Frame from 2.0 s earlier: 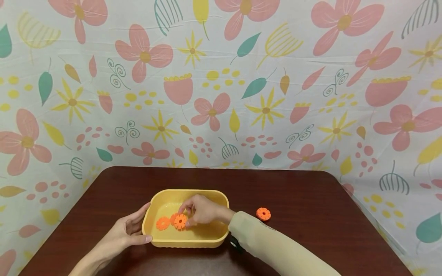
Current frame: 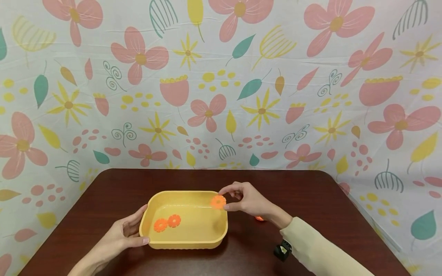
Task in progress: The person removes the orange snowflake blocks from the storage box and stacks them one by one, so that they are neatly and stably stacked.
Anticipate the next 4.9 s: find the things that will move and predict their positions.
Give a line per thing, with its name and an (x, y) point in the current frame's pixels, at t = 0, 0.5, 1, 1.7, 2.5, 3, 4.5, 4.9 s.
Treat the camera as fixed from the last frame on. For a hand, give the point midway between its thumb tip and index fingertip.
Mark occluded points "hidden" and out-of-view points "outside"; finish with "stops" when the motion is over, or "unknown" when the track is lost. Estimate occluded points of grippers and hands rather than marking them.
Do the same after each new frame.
orange snowflake block: (218, 202) (240, 202) (256, 207) (262, 212) stops
right hand: (228, 202) (249, 203) (266, 207) (272, 211) (271, 212) (269, 210) (204, 213) (192, 218)

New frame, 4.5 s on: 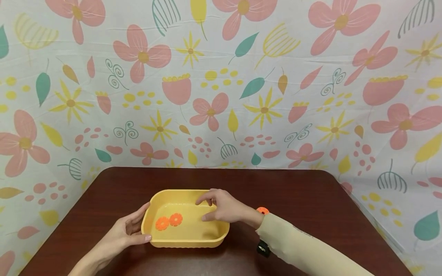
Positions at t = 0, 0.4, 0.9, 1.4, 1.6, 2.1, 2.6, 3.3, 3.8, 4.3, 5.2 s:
orange snowflake block: (176, 219) (176, 219) (176, 219) (176, 219) (176, 219) (179, 223) (182, 224) (184, 222) (185, 220) (185, 220) (191, 212)
right hand: (206, 212) (193, 217) (187, 218) (185, 220) (183, 221) (184, 224) (190, 225) (193, 222) (193, 223) (193, 223) (199, 213)

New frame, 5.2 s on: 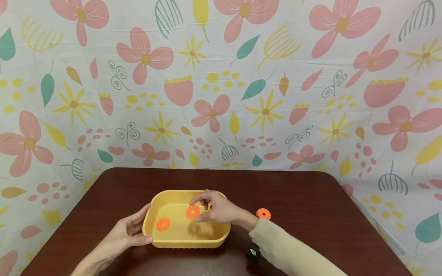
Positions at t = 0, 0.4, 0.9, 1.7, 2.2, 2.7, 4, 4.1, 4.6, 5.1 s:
orange snowflake block: (193, 212) (202, 209) (218, 207) (247, 209) (261, 208) (266, 211) stops
right hand: (200, 214) (209, 209) (225, 208) (254, 209) (269, 209) (274, 210) (272, 213) stops

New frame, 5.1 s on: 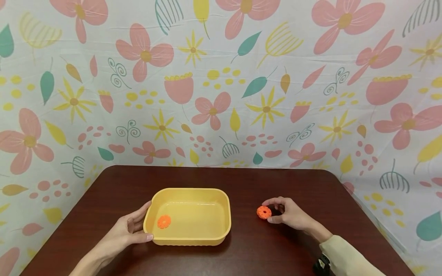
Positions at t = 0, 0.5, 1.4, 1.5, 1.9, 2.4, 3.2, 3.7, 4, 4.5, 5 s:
right hand: (272, 212) (273, 212) (269, 208) (266, 208) (239, 209) (207, 214) (186, 217) (185, 212) (178, 215) (174, 216) (173, 218)

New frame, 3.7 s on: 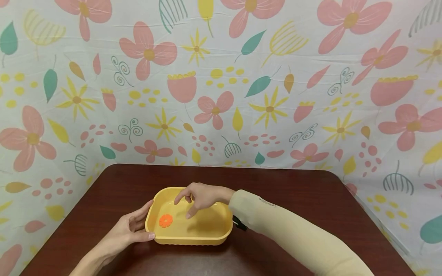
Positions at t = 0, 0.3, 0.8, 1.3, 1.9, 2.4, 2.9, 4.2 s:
orange snowflake block: (166, 221) (166, 221) (166, 221) (166, 221) (166, 220) (170, 220) (171, 220) (172, 213)
right hand: (187, 211) (180, 214) (176, 215) (174, 218) (174, 221) (179, 220) (180, 220) (180, 213)

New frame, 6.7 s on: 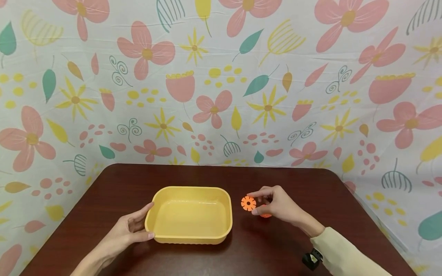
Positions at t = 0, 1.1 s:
orange snowflake block: (249, 203) (267, 208)
right hand: (256, 203) (275, 208)

